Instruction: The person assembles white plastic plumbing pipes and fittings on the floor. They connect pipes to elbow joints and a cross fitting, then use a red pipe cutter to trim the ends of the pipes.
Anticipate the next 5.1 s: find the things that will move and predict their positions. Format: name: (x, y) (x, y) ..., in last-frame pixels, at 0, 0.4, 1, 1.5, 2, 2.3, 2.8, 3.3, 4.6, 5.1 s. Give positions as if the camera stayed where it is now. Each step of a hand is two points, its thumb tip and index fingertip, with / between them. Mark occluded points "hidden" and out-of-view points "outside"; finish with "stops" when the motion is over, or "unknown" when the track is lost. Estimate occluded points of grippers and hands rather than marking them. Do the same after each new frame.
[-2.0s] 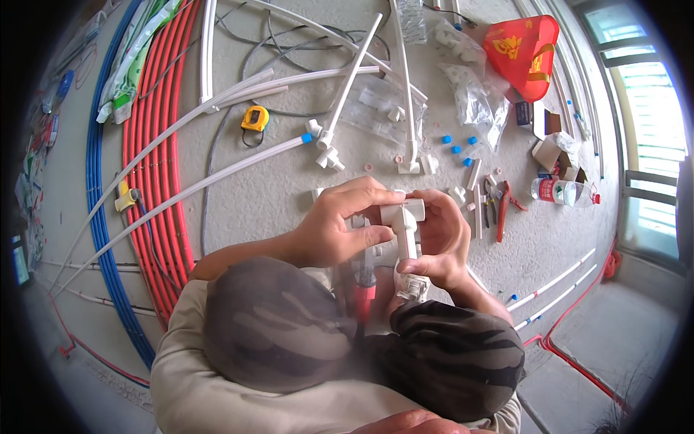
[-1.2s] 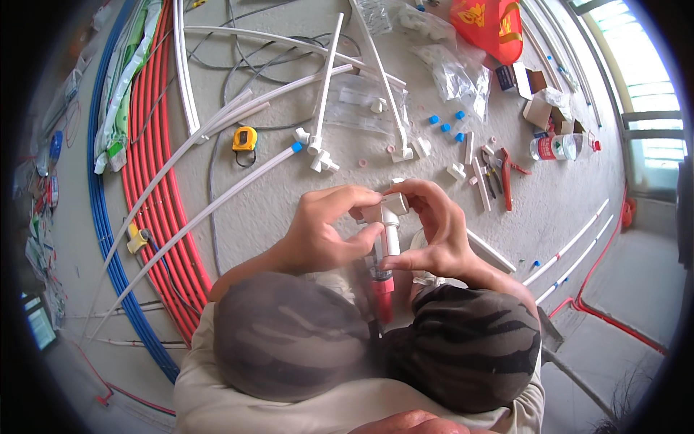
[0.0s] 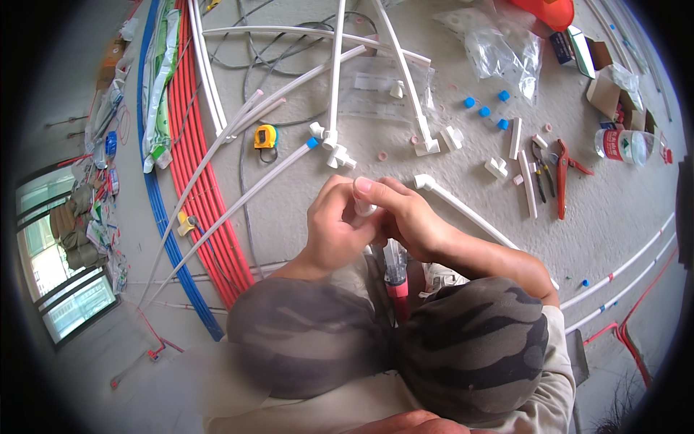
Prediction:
white tee fitting with pipe stub: (364, 204) (372, 202) (373, 223) (365, 225) (375, 219) (369, 215) (391, 197) hidden (486, 128) (486, 128)
short white pipe with pink lining: (515, 139) (515, 139) (515, 139) (515, 139) (515, 139) (515, 139) (515, 139) (515, 139) (373, 199) (319, 183)
left hand: (377, 215)/(368, 202) (385, 208)/(369, 190) (395, 237)/(362, 222) (381, 231)/(360, 226) (388, 225)/(368, 209) (388, 223)/(362, 203) (386, 223)/(370, 196) (365, 216)/(349, 182) (366, 220)/(363, 199) (317, 195)/(316, 182)
right hand: (362, 178)/(362, 201) (364, 223)/(362, 174) (379, 283)/(357, 190) (411, 252)/(351, 192) (393, 189)/(356, 196) (389, 204)/(354, 194) (391, 223)/(374, 179) (469, 146)/(497, 117) (383, 205)/(379, 199) (503, 168)/(505, 153)

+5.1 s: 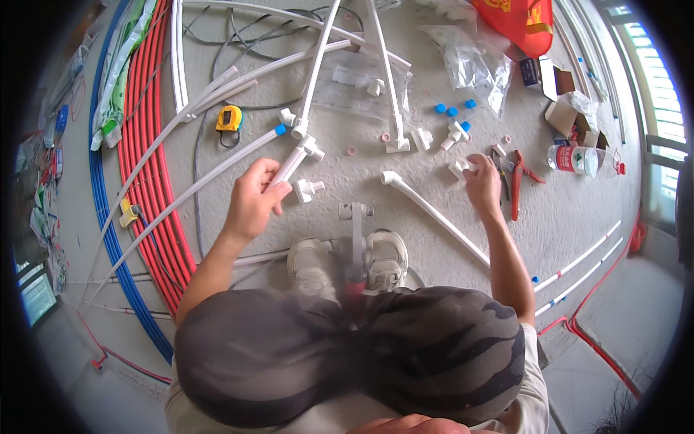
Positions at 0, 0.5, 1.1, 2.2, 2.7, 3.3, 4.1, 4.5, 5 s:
short white pipe with pink lining: (286, 170) (308, 193) (312, 220) (319, 223) (318, 223) (320, 231) (319, 230) (318, 224) (318, 233)
white tee fitting: (461, 168) (462, 163) (381, 208) (381, 213) (379, 212) (384, 220) (383, 221) (381, 212) (377, 221)
left hand: (286, 182)/(285, 169) (308, 205)/(309, 191) (311, 223)/(315, 218) (324, 228)/(315, 222) (325, 228)/(315, 221) (327, 230)/(316, 227) (325, 232)/(316, 228) (326, 226)/(319, 218) (326, 237)/(319, 229)
right hand: (464, 171)/(466, 158) (463, 157)/(453, 149) (383, 212)/(373, 210) (380, 221)/(382, 227) (377, 222)/(381, 228) (380, 230)/(379, 231) (380, 234)/(378, 232) (378, 224)/(377, 223) (373, 232)/(372, 234)

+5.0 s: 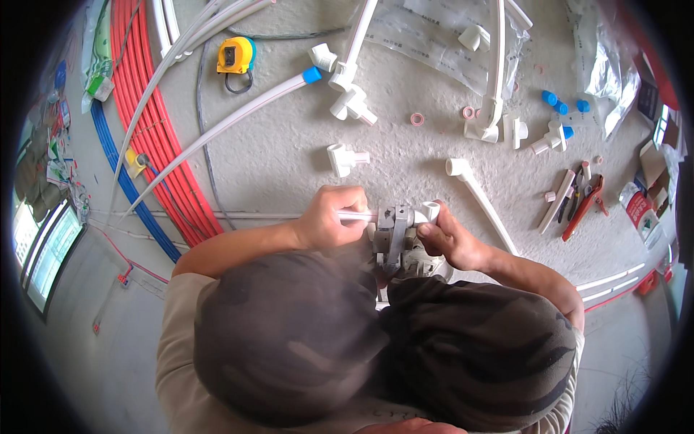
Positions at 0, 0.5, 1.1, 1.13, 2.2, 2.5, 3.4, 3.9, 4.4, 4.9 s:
short white pipe with pink lining: (354, 216) (352, 207) (361, 200) (361, 199) (357, 202) (360, 204) (314, 210) (335, 232) (369, 267) (370, 272)
white tee fitting: (427, 213) (424, 208) (431, 206) (432, 206) (430, 206) (430, 207) (431, 210) (439, 205) (452, 251) (443, 263)
left hand: (362, 219)/(355, 212) (361, 213)/(355, 207) (366, 206)/(360, 199) (366, 205)/(361, 199) (367, 212)/(364, 202) (374, 218)/(367, 202) (320, 220)/(319, 203) (345, 244)/(343, 222) (379, 268)/(385, 264) (380, 275)/(384, 269)
right hand: (419, 227)/(416, 220) (417, 220)/(427, 232) (422, 218)/(434, 230) (422, 218)/(432, 229) (426, 207)/(423, 212) (429, 207)/(423, 209) (431, 207)/(424, 209) (446, 201)/(435, 199) (465, 262)/(437, 234) (454, 273)/(426, 245)

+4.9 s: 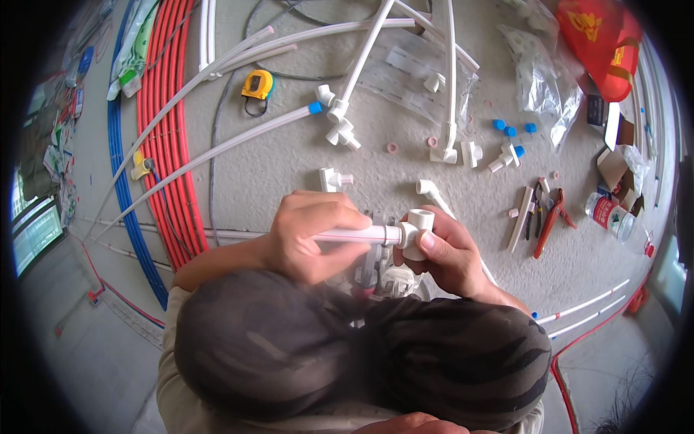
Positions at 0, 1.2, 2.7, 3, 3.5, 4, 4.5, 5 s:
short white pipe with pink lining: (354, 234) (363, 249) (356, 256) (360, 257) (373, 255) (371, 239) (363, 290) (340, 236)
white tee fitting: (415, 233) (417, 238) (404, 244) (407, 246) (406, 244) (419, 231) (412, 251) (387, 246)
left hand: (362, 243)/(366, 226) (368, 252)/(372, 242) (361, 258)/(367, 252) (362, 258)/(370, 257) (361, 256)/(371, 256) (377, 234)/(388, 230) (327, 259)/(332, 226) (331, 140)/(347, 132)
right hand: (424, 231)/(400, 227) (410, 245)/(408, 236) (388, 271)/(392, 239) (388, 272)/(394, 239) (390, 269)/(395, 240) (431, 250)/(394, 222) (421, 275)/(385, 242) (400, 259)/(363, 240)

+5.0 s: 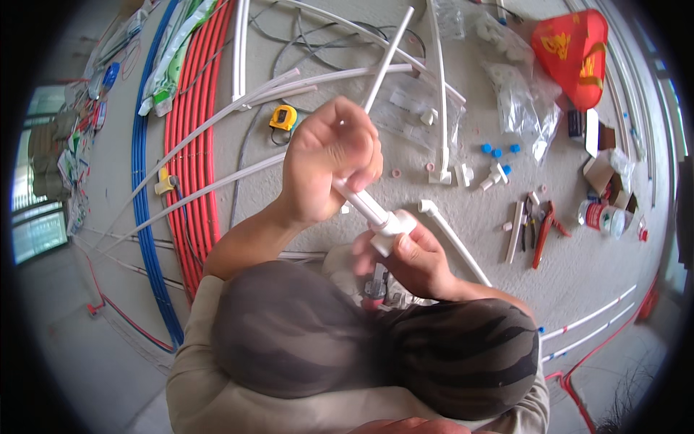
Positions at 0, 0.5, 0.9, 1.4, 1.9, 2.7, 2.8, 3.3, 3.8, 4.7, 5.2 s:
short white pipe with pink lining: (361, 201) (357, 221) (388, 246) (426, 150) (416, 176) (424, 200) (421, 199) (414, 224) (404, 232) (405, 226) (399, 215)
white tee fitting: (394, 230) (398, 243) (412, 251) (429, 210) (400, 233) (408, 242) (406, 246) (402, 269) (395, 272) (394, 271) (390, 260)
left hand: (358, 133)/(366, 133) (342, 132)/(369, 149) (347, 227)/(367, 205) (414, 235)/(426, 166) (415, 260)/(413, 231) (432, 285)/(425, 232) (425, 276)/(417, 239) (407, 276)/(406, 264) (400, 282)/(399, 268) (398, 280)/(398, 269) (393, 274)/(393, 262)
right hand: (404, 237)/(375, 228) (399, 260)/(387, 229) (390, 268)/(402, 231) (395, 211)/(443, 186) (445, 137)/(404, 152) (434, 143)/(421, 171) (430, 140)/(417, 171) (419, 170)/(415, 197) (398, 183)/(400, 196) (406, 176)/(403, 200) (400, 167)/(397, 194)

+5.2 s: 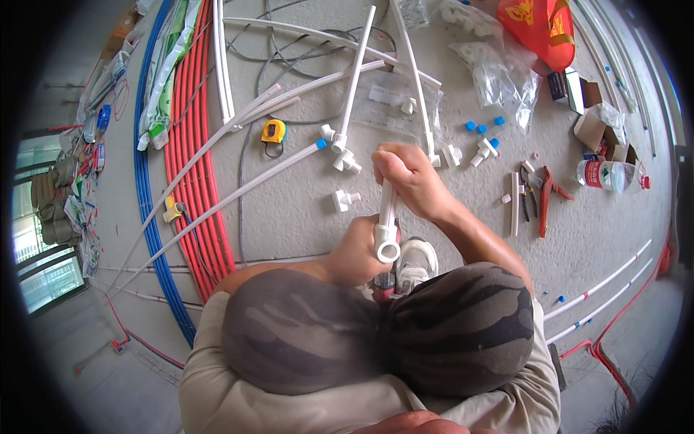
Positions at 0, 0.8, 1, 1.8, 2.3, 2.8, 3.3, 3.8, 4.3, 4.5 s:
short white pipe with pink lining: (388, 200) (380, 196) (380, 197) (391, 205) (381, 229) (395, 286) (396, 335) (421, 220) (391, 205) (381, 201)
white tee fitting: (387, 244) (378, 232) (379, 232) (387, 251) (379, 262) hidden hidden hidden hidden hidden
left hand: (395, 258)/(392, 247) (385, 265)/(386, 250) (386, 265)/(387, 249) (396, 265)/(394, 253) (389, 270)/(387, 259) (405, 261)/(416, 241) (397, 256)/(415, 225) (387, 276)/(418, 243) (393, 239)/(385, 226) (380, 220)/(371, 218)
right hand: (379, 154)/(382, 180) (368, 156)/(372, 184) (368, 155)/(372, 182) (382, 157)/(385, 181) (365, 183)/(377, 191) (354, 281)/(390, 261) (357, 324)/(394, 284) (391, 228)/(406, 218) (397, 227)/(398, 219) (444, 185)/(449, 173)

